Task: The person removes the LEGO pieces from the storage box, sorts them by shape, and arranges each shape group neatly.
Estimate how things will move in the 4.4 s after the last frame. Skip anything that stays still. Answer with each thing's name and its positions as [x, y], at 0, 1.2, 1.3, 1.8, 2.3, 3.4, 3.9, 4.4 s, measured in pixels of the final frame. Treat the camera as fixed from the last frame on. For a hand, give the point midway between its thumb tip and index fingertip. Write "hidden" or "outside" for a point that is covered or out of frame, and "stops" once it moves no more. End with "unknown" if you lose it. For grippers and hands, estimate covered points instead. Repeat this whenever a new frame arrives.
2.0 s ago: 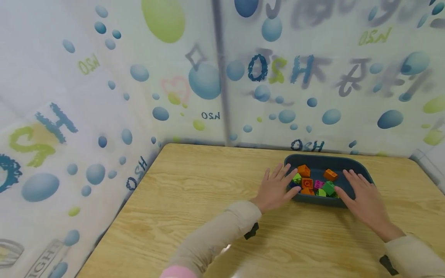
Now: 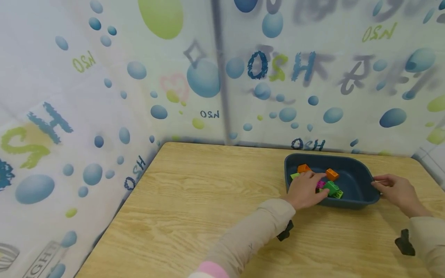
dark green LEGO brick: [332, 188] [333, 186] [333, 186] [333, 187] [331, 185] [347, 197] [355, 217] [358, 235]
left hand: [325, 183] [333, 185] [332, 185] [335, 188] [331, 185] [346, 198] [355, 220] [359, 236]

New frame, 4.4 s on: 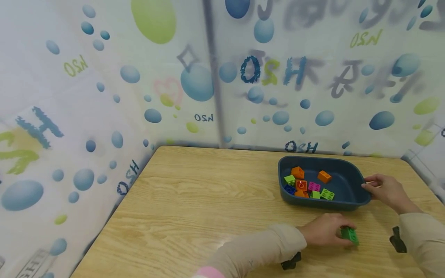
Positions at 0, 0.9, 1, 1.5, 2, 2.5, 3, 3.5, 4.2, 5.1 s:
dark green LEGO brick: [350, 236] [350, 231] [351, 230] [355, 227] stops
left hand: [351, 237] [350, 232] [350, 231] [353, 228] [353, 226] [347, 227] [339, 225] [322, 202] [308, 188] [304, 193]

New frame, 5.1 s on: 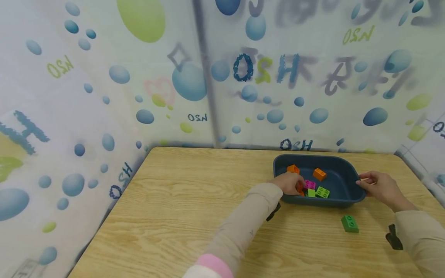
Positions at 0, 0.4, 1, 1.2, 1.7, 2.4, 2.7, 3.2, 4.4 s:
orange LEGO brick: [301, 192] [301, 190] [303, 190] [302, 190] [302, 188] [306, 186] [306, 185] [318, 198] [322, 224]
left hand: [300, 192] [298, 192] [300, 189] [299, 187] [299, 185] [304, 186] [303, 185] [317, 199] [325, 227]

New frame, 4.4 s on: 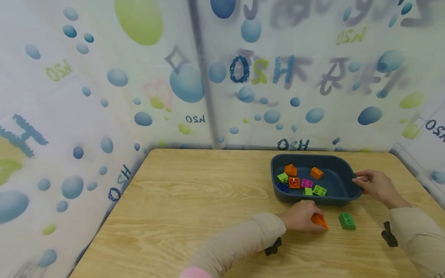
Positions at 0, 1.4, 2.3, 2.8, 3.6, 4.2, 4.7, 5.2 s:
left hand: [322, 224] [310, 221] [315, 222] [317, 223] [318, 222] [319, 221] [318, 220] [318, 224]

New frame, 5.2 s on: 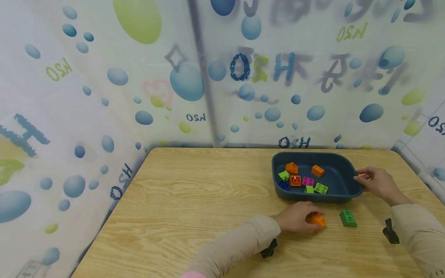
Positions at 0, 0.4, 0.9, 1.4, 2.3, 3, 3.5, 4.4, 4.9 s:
left hand: [320, 221] [318, 222] [318, 219] [318, 223] [317, 221] [320, 218] [319, 218] [313, 216] [308, 196]

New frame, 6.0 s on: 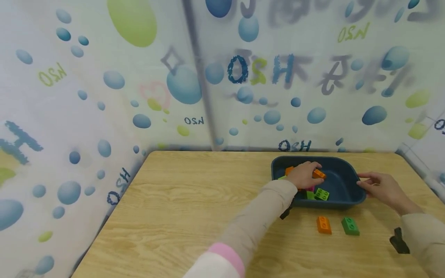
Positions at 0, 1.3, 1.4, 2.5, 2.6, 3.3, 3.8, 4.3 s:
orange LEGO brick: [319, 175] [319, 179] [319, 179] [317, 178] [316, 179] [311, 197] [307, 220] [304, 226]
left hand: [319, 175] [320, 182] [320, 183] [317, 179] [316, 180] [311, 199] [306, 221] [305, 226]

